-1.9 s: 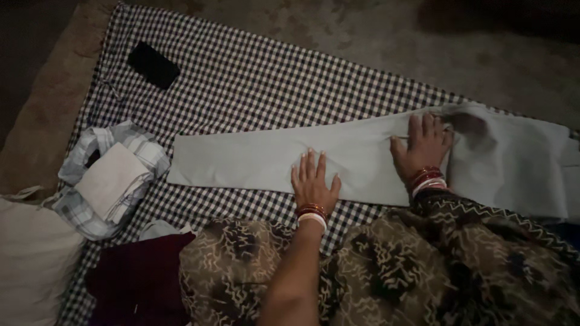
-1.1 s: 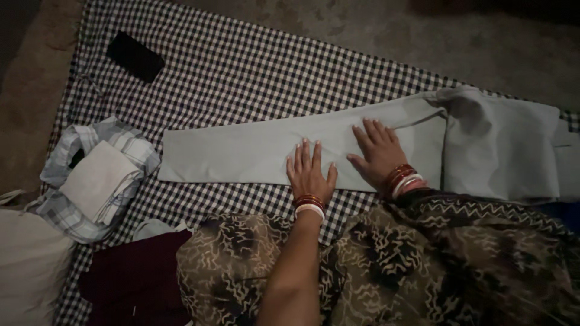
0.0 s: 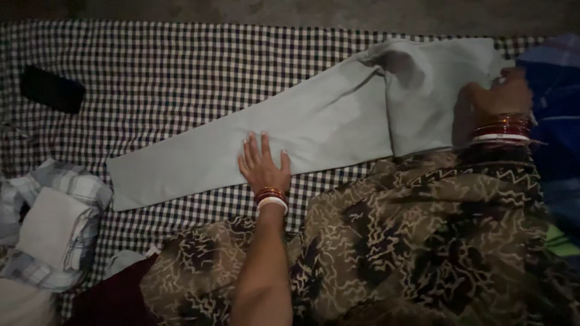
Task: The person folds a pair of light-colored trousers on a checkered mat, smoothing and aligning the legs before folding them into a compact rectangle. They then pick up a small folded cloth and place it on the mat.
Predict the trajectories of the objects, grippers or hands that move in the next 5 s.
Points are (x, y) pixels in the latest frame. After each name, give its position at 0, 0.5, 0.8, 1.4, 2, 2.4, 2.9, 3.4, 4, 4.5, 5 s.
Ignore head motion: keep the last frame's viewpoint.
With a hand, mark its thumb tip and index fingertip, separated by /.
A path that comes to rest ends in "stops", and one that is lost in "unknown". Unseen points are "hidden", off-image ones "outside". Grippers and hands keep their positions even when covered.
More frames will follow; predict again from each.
light grey trousers: (353, 118) (342, 115) (344, 115) (343, 116) (344, 106) (346, 104) (344, 107) (343, 112) (343, 110) (342, 105) (345, 105)
left hand: (283, 152)/(263, 132) (281, 150)/(262, 131) (281, 150)/(261, 131) (280, 151)/(261, 132) (280, 155)/(259, 134) (277, 156)/(259, 135) (266, 164)/(259, 138) (279, 156)/(258, 137) (276, 153)/(258, 137) (272, 152)/(258, 139) (269, 152)/(257, 139)
right hand: (470, 87)/(504, 77) (372, 105)/(366, 94) (370, 89)/(368, 81) (359, 99)/(364, 83) (334, 120)/(337, 107) (322, 138)/(330, 117) (313, 143)/(308, 126) (310, 173)/(294, 164) (310, 154)/(310, 140) (316, 136)/(318, 126) (316, 140)/(318, 128)

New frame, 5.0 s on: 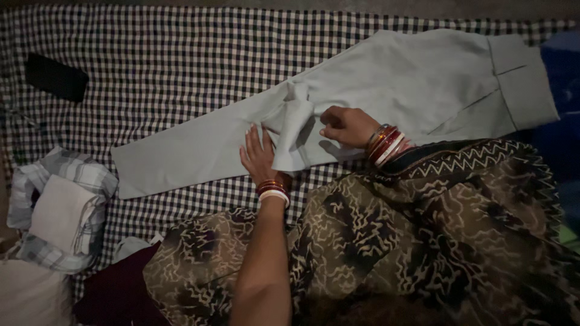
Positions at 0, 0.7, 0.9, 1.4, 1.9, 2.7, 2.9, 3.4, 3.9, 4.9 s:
left hand: (276, 143)/(264, 130) (280, 144)/(262, 129) (280, 143)/(261, 128) (283, 145)/(261, 129) (282, 145)/(261, 128) (282, 144)/(260, 128) (282, 145)/(260, 128) (279, 144)/(261, 128) (275, 143)/(260, 127) (326, 147)/(294, 119)
right hand: (323, 132)/(326, 119) (327, 119)/(330, 112) stops

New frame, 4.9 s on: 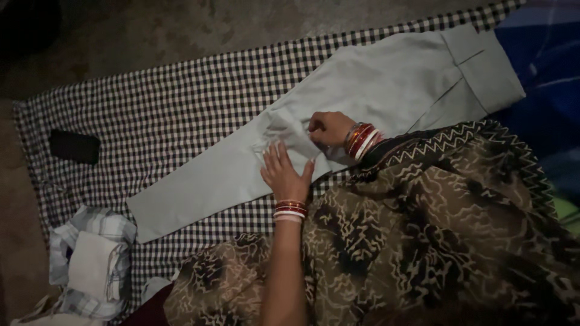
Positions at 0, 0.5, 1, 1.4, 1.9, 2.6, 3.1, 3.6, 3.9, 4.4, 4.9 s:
light grey trousers: (340, 104) (340, 107) (341, 107) (338, 107) (341, 108) (341, 108) (342, 107) (332, 105) (312, 125) (309, 136) (302, 139)
left hand: (314, 161)/(280, 141) (331, 162)/(290, 144) (261, 174)/(260, 168) (266, 172)/(246, 164) (229, 180)/(229, 181) (139, 219)/(135, 216) (148, 208)/(140, 211) (157, 240)/(134, 229) (154, 220)/(145, 215) (137, 216)/(136, 218) (162, 190)/(137, 184)

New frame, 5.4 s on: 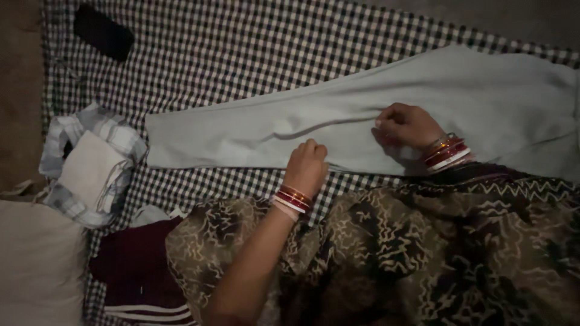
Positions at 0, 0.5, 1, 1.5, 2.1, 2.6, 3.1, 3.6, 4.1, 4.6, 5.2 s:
light grey trousers: (372, 118) (380, 114) (377, 117) (361, 123) (367, 120) (362, 117) (407, 109) (402, 100) (396, 111) (390, 110) (373, 120)
left hand: (326, 163)/(324, 155) (322, 167)/(318, 165) (310, 170)/(300, 168) (299, 143)/(278, 118) (280, 130)/(238, 119) (331, 144)/(307, 109) (313, 131)/(284, 102) (302, 125)/(284, 101) (293, 123)/(285, 100) (295, 126)/(280, 100) (202, 134)/(177, 128)
right hand: (379, 123)/(382, 124) (369, 157)/(389, 171) (368, 152)/(388, 169) (367, 150)/(385, 169) (368, 146)/(384, 165) (365, 146)/(380, 162) (368, 152)/(383, 151) (383, 115)/(393, 114) (430, 83)/(443, 73) (391, 112)/(400, 100) (396, 111)/(403, 105)

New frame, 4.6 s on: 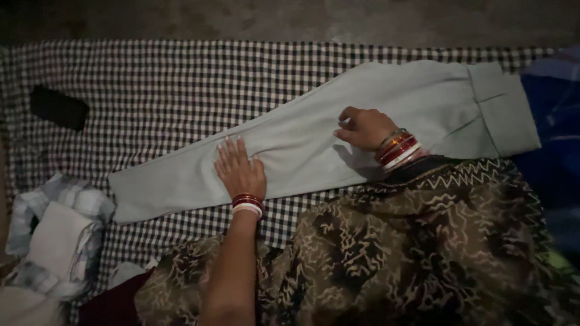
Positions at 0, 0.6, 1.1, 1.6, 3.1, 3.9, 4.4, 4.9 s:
light grey trousers: (340, 131) (332, 141) (331, 141) (319, 146) (377, 129) (403, 124) stops
left hand: (256, 158)/(239, 137) (172, 179)/(147, 177) (135, 205)/(118, 223) (141, 176)/(138, 181) (237, 161)/(222, 152) (256, 175)/(227, 171) (255, 171)/(227, 168) (254, 171)/(226, 167)
right hand: (339, 134)/(346, 122) (343, 131)/(350, 126) (341, 133)/(349, 127) (339, 134)/(347, 129) (339, 134)/(347, 126) (321, 128)/(322, 125) (274, 199)/(273, 154) (284, 192)/(275, 156)

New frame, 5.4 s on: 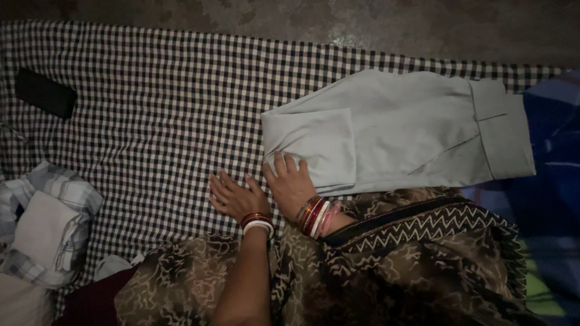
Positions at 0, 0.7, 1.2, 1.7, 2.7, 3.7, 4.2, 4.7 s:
light grey trousers: (397, 131) (398, 132) (396, 131) (407, 131) (452, 116) (354, 105) (317, 135) (305, 140)
left hand: (246, 174)/(218, 169) (246, 173)/(219, 169) (246, 174)/(218, 170) (245, 173)/(217, 170) (247, 170)/(218, 167) (253, 181)/(225, 178) (269, 191)/(233, 175) (239, 174)/(217, 166)
right hand: (279, 192)/(268, 162) (280, 190)/(270, 161) (281, 181)/(273, 160) (378, 144)/(368, 117) (375, 151)/(415, 109) (392, 125)/(391, 90) (373, 142)/(377, 130) (299, 173)/(306, 137)

